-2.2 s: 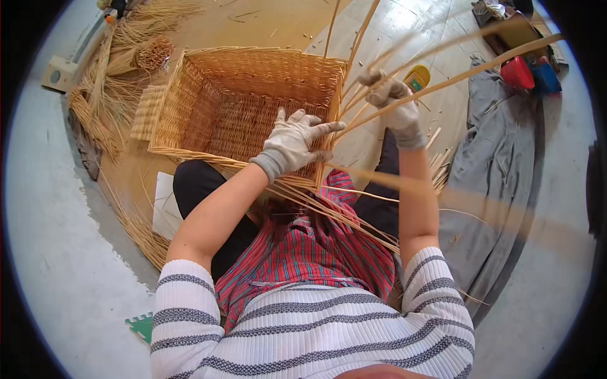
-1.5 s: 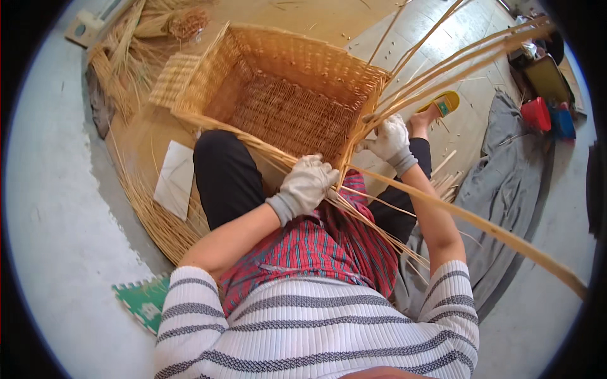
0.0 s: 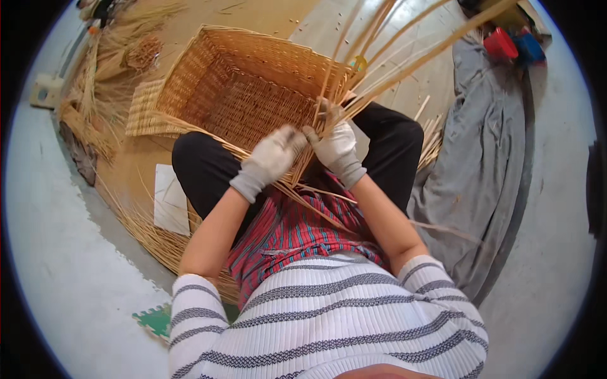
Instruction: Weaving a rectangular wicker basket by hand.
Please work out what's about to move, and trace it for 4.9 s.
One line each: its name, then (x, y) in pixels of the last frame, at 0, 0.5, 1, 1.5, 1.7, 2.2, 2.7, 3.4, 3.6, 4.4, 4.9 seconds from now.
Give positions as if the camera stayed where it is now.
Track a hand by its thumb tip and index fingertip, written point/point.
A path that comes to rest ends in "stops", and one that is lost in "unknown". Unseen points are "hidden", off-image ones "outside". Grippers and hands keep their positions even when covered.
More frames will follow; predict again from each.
rectangular wicker basket: (251, 102) (258, 99) (254, 100) (258, 97) (258, 96) (257, 97) (264, 93) (264, 94) (261, 97) (271, 91) (255, 94)
left hand: (308, 146)/(298, 143) (321, 128)/(319, 118) (315, 125)/(318, 121) (311, 120)/(331, 111) (311, 114)/(331, 115) (329, 129)/(328, 115) (326, 126)/(327, 112) (318, 99)/(323, 111) (318, 102)/(321, 101) (329, 118)/(334, 103) (318, 111)/(315, 114)
right hand: (307, 126)/(330, 91) (369, 90)/(380, 84) (349, 114)/(360, 107) (338, 88)/(329, 72) (365, 96)/(365, 94) (280, 158)/(306, 145) (330, 122)/(336, 110) (341, 82)/(335, 70) (342, 56)/(349, 35) (343, 71)/(356, 65) (349, 94)/(362, 95)

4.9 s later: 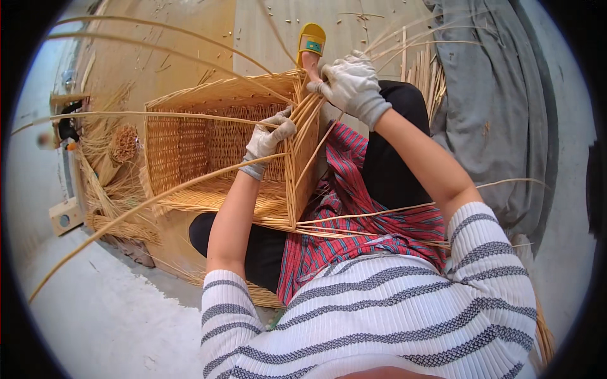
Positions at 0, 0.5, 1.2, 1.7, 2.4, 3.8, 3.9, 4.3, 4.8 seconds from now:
rectangular wicker basket: (226, 150) (226, 152) (227, 150) (233, 144) (220, 149) (219, 149) (233, 138) (224, 153) (229, 149)
left hand: (293, 128)/(294, 128) (297, 130)/(303, 122) (290, 125)/(293, 105) (307, 121)/(296, 100) (294, 117)/(291, 95) (289, 108)/(284, 99) (299, 103)/(293, 88) (302, 108)/(309, 98) (302, 104)/(308, 93)
right hand: (316, 89)/(331, 80) (299, 95)/(292, 78) (287, 86)/(298, 78) (280, 184)/(303, 158) (266, 156)/(260, 141) (294, 56)/(291, 36) (315, 46)/(318, 39) (318, 47)/(332, 36) (324, 59)/(337, 62)

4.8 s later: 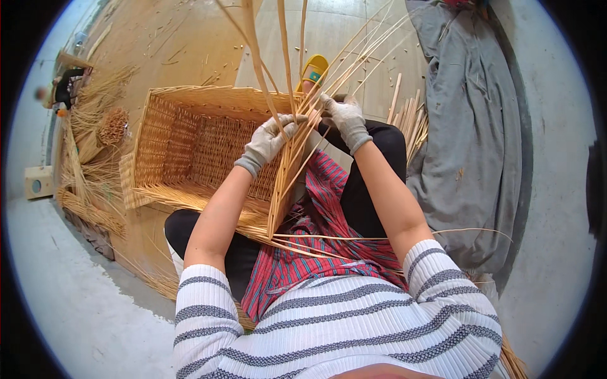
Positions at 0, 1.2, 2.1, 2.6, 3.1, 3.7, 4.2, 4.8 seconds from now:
rectangular wicker basket: (218, 156) (215, 157) (215, 157) (212, 158) (214, 156) (218, 152) (221, 146) (228, 136)
left hand: (295, 127)/(301, 119) (292, 127)/(300, 115) (294, 131)/(300, 116) (287, 128)/(297, 112) (305, 124)/(299, 92) (312, 128)/(305, 97) (291, 234)/(276, 221) (278, 234)/(266, 216)
right hand: (322, 90)/(332, 95) (301, 87)/(311, 80) (282, 158)/(290, 139) (289, 100)/(299, 76) (309, 61)/(319, 51) (313, 80)/(307, 80) (316, 73)/(313, 75) (334, 76)/(331, 81)

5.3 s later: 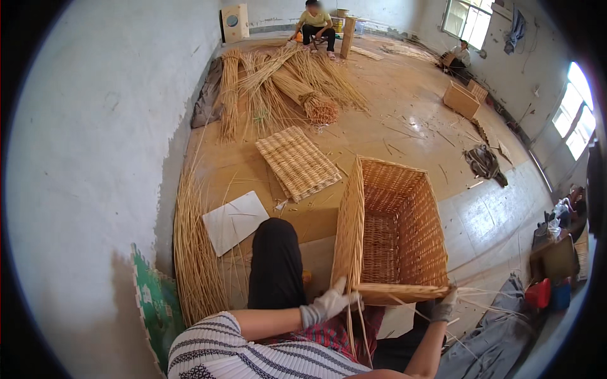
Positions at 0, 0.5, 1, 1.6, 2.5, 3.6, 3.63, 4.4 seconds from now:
rectangular wicker basket: (391, 235) (381, 203) (385, 212) (370, 205) (377, 204) (385, 212) (386, 211) (390, 212)
left hand: (359, 289)/(357, 278) (332, 168)/(332, 158) (342, 196)/(326, 170) (320, 220)/(310, 220) (378, 261)/(381, 256) (402, 270)/(407, 267) (400, 271)/(406, 268) (397, 278)/(405, 268)
right hand: (455, 282)/(449, 280) (453, 203)/(448, 207) (439, 237)/(433, 238) (402, 264)/(400, 265) (406, 270)/(404, 268) (410, 265)/(407, 263) (409, 265)/(407, 264) (420, 290)/(425, 289)

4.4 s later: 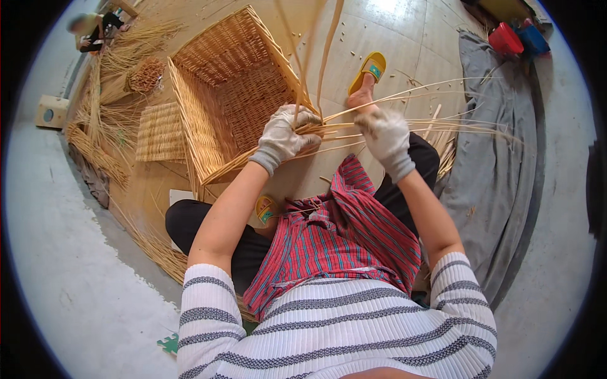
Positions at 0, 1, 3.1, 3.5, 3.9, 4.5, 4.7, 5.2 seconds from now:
left hand: (319, 139)/(318, 122) (326, 126)/(316, 122) (303, 60)/(296, 36) (310, 146)/(315, 96) (309, 144)/(315, 126) (309, 145)/(321, 121) (309, 147)/(324, 123) (313, 138)/(327, 125)
right hand: (358, 128)/(363, 123) (346, 133)/(343, 124) (338, 107)/(329, 110) (336, 118)/(342, 108) (359, 192)/(345, 200) (371, 103)/(375, 105) (368, 103)/(374, 104) (315, 93)/(295, 87)

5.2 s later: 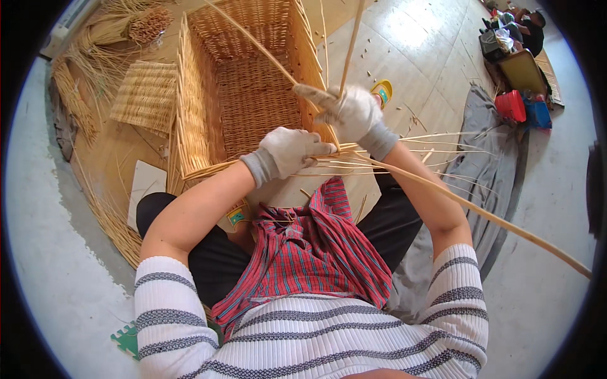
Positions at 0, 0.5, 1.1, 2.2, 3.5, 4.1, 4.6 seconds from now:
rectangular wicker basket: (251, 93) (248, 103) (246, 98) (261, 101) (252, 111) stops
left hand: (313, 159)/(331, 149) (301, 204)/(313, 198) (304, 202)/(322, 193) (317, 203)/(318, 197) (306, 199)/(306, 194) (310, 198)/(310, 185) (313, 198)/(315, 192)
right hand: (332, 114)/(314, 100) (338, 169)/(320, 147) (344, 159)/(342, 141) (341, 147)/(341, 124) (307, 149)/(311, 150) (311, 139)/(320, 134) (313, 172)/(325, 144)

